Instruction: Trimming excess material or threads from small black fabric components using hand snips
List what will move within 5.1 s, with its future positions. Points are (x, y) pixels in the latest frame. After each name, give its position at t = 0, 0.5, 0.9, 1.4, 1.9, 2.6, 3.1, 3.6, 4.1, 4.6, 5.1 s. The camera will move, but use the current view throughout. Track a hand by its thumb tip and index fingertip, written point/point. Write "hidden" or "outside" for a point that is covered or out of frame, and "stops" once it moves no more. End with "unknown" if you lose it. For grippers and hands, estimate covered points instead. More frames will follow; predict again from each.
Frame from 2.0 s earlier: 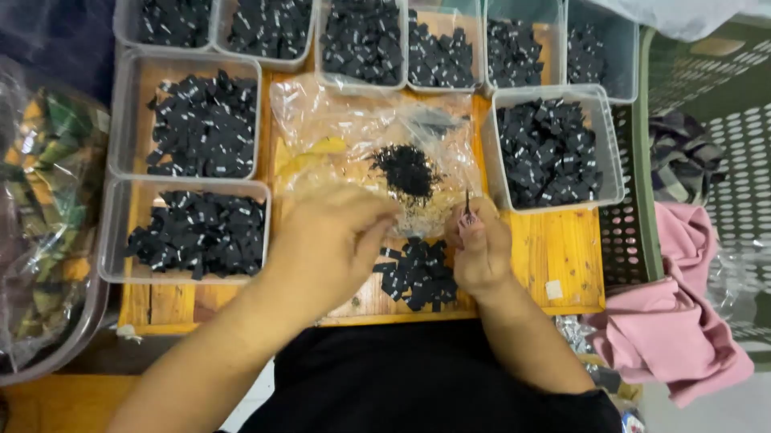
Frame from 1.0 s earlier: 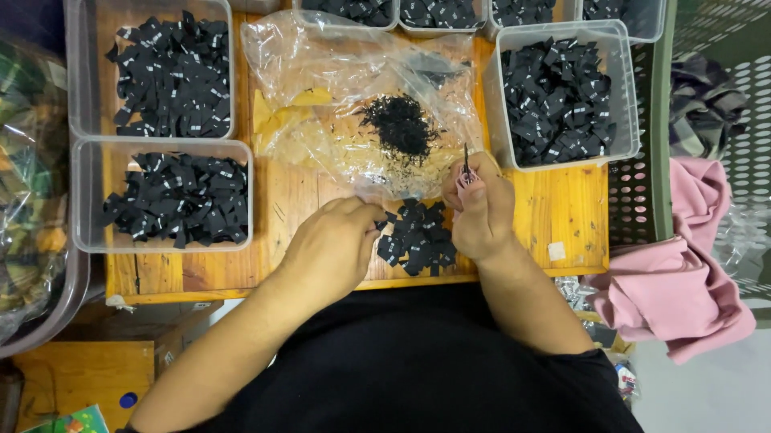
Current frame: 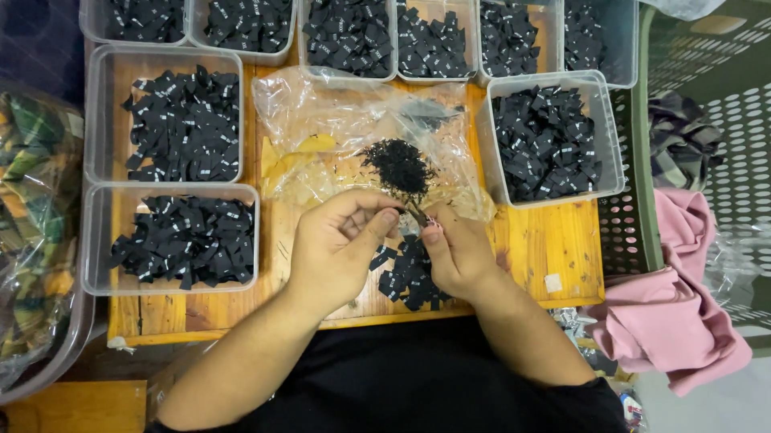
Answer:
pink-handled thread snips: (423, 219) (418, 225) (417, 225) (415, 225) (415, 227) (411, 223) (497, 336) (516, 375) (491, 231) (424, 211) (435, 208)
small black fabric label: (399, 210) (403, 215) (404, 215) (402, 214) (403, 215) (398, 212) (382, 204) (383, 195) (383, 198) (370, 200) (381, 195)
left hand: (390, 213)/(398, 201) (395, 220)/(401, 209) (394, 219)/(399, 211) (393, 219)/(398, 213) (395, 219)/(398, 213) (390, 216)/(396, 214) (367, 205)/(387, 194) (375, 201)/(385, 189) (385, 201)/(385, 189) (382, 206)/(382, 183) (380, 205)/(376, 190)
right hand: (430, 224)/(419, 227) (421, 227)/(414, 233) (424, 225)/(416, 233) (425, 226)/(414, 234) (422, 227)/(412, 237) (420, 225)/(413, 240) (498, 350)/(506, 337) (404, 418)/(417, 415) (433, 215)/(428, 212) (405, 223)/(430, 202) (434, 213)/(419, 221)

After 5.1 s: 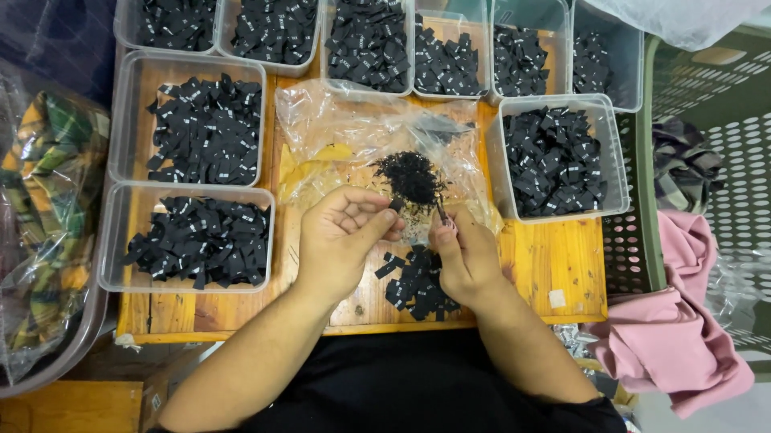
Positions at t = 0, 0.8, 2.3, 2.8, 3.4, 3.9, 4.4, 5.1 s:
pink-handled thread snips: (445, 220) (425, 225) (420, 232) (418, 233) (417, 232) (427, 228) (443, 228) (448, 236)
small black fabric label: (395, 206) (398, 213) (404, 222) (404, 223) (404, 223) (403, 220) (396, 214) hidden
left hand: (392, 215)/(388, 201) (393, 219)/(398, 206) (400, 225)/(406, 219) (401, 224)/(407, 223) (400, 225)/(406, 225) (396, 222)/(404, 216) (374, 211)/(400, 206) (242, 193)/(243, 174)
right hand: (443, 226)/(428, 232) (431, 228)/(419, 233) (425, 238)/(422, 245) (422, 238)/(420, 245) (422, 238)/(422, 248) (434, 230)/(426, 245) (455, 229)/(437, 253) (449, 244)/(435, 253)

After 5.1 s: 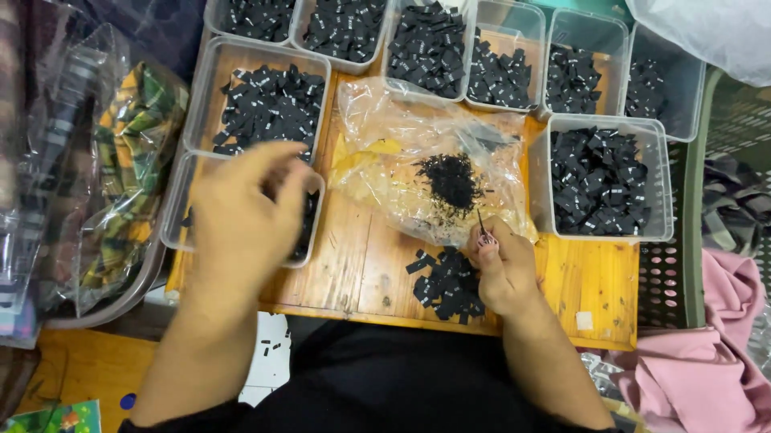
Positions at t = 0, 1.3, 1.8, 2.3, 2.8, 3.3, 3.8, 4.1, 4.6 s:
pink-handled thread snips: (484, 237) (495, 238) (499, 239) (500, 237) (492, 238) (489, 240) (492, 234) (489, 235) (456, 233)
small black fabric label: (416, 265) (416, 265) (416, 265) (419, 266) (432, 257) (441, 254) (455, 240) (459, 234) (444, 222)
left hand: (302, 170)/(306, 152) (441, 270)/(443, 250) (419, 266)/(428, 254) (419, 257)/(420, 256) (424, 257)/(432, 256) (431, 252)/(440, 252) (459, 252)/(462, 235) (454, 239)/(458, 228) (435, 224)/(443, 216)
right hand: (486, 244)/(469, 254) (475, 237)/(477, 243) (481, 237)/(480, 242) (484, 234)/(482, 241) (465, 246)/(462, 239) (460, 246)/(460, 242) (466, 236)/(465, 236) (468, 237)/(462, 228) (470, 235)/(452, 240)

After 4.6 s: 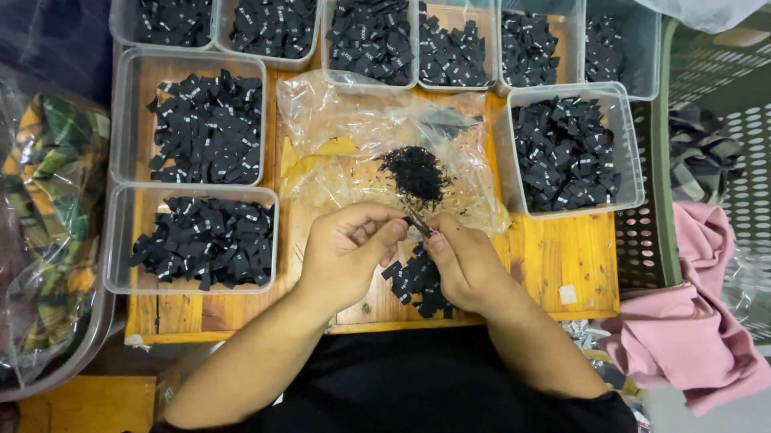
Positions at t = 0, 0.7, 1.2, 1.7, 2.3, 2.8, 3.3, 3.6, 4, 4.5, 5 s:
pink-handled thread snips: (423, 227) (420, 233) (420, 233) (419, 234) (419, 234) (441, 222) (450, 222) (451, 229) (468, 219) (450, 232) (455, 229)
small black fabric label: (407, 220) (409, 224) (408, 223) (408, 224) (407, 222) (403, 215) (396, 212) (409, 213) (434, 215) (419, 239) (416, 238)
left hand: (398, 223)/(406, 214) (399, 226)/(405, 218) (400, 226)/(406, 220) (400, 226)/(404, 220) (400, 226)/(404, 222) (394, 219)/(402, 208) (387, 216)/(386, 207) (397, 221)/(405, 214) (409, 244)/(434, 209) (416, 238)/(430, 223) (410, 237)/(409, 227)
right hand: (437, 229)/(421, 235) (429, 238)/(417, 240) (428, 235)/(416, 242) (428, 236)/(417, 246) (425, 236)/(419, 246) (455, 226)/(436, 244) (467, 225)/(443, 248) (431, 238)/(434, 236) (435, 229)/(436, 218) (421, 246)/(426, 239) (426, 242)/(424, 232)

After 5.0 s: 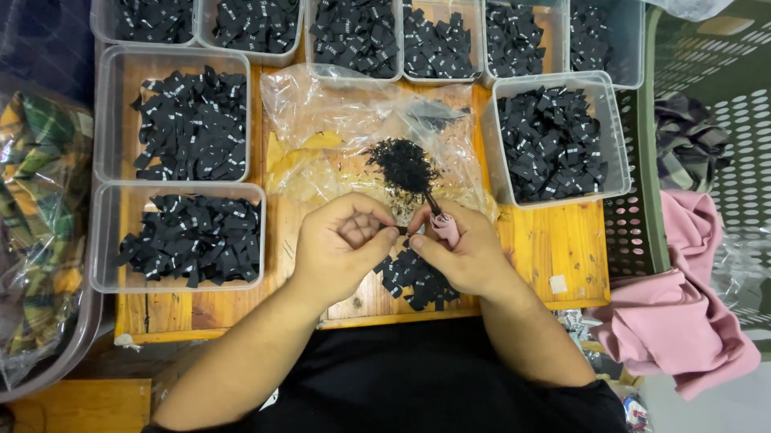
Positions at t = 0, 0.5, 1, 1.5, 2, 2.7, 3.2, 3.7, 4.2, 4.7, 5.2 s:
pink-handled thread snips: (441, 220) (440, 222) (432, 221) (408, 224) (408, 225) (405, 226) (405, 225) (433, 209) (442, 216) (437, 222) (442, 223)
small black fabric label: (402, 230) (404, 231) (398, 216) (389, 212) (391, 215) (390, 216) (389, 216) (383, 208) (372, 216) (203, 158) hidden
left hand: (395, 229)/(394, 219) (399, 233)/(393, 225) (391, 220)/(396, 213) (381, 216)/(387, 210) (385, 220)/(391, 212) (384, 222)/(390, 214) (382, 222)/(388, 216) (368, 208)/(387, 198) (368, 229)/(374, 206) (198, 173)/(193, 152) (352, 253)/(359, 237)
right hand: (412, 234)/(410, 224) (409, 232)/(409, 228) (438, 218)/(413, 228) (410, 233)/(408, 227) (411, 232)/(407, 232) (411, 232)/(407, 235) (411, 231)/(409, 236) (447, 214)/(427, 230) (450, 215)/(435, 237) (445, 226)/(429, 241) (447, 223)/(431, 237)

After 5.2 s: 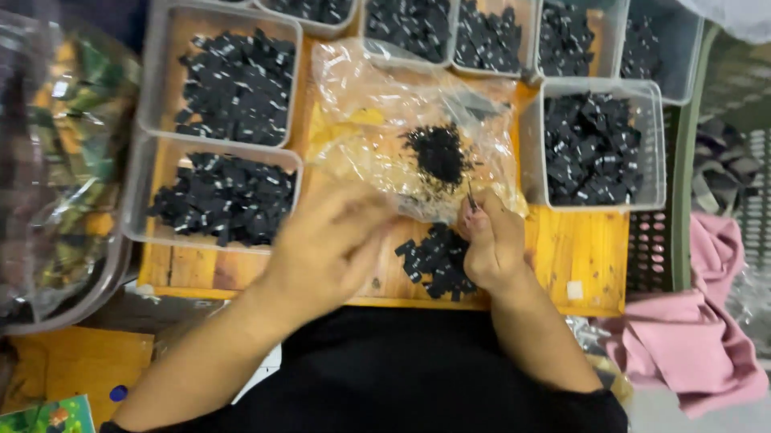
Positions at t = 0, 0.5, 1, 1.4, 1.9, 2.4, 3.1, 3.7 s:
pink-handled thread snips: (473, 210) (470, 212) (481, 203) (492, 200) (485, 198) (446, 201) (437, 206) (438, 206)
small black fabric label: (406, 249) (409, 245) (435, 216) (448, 203) (443, 195) (422, 182) (426, 192) (427, 193)
left hand: (388, 227)/(396, 212) (409, 248)/(420, 232) (428, 228)/(439, 190) (446, 208)/(450, 170) (435, 196)/(441, 187) (415, 183)/(424, 173) (421, 191)/(429, 186) (422, 191)/(428, 185)
right hand: (480, 210)/(460, 224) (479, 212)/(460, 226) (458, 209)/(453, 207) (459, 205)/(459, 192) (448, 196)/(451, 191) (453, 206)/(441, 210) (436, 213)/(435, 212) (440, 213)/(436, 213)

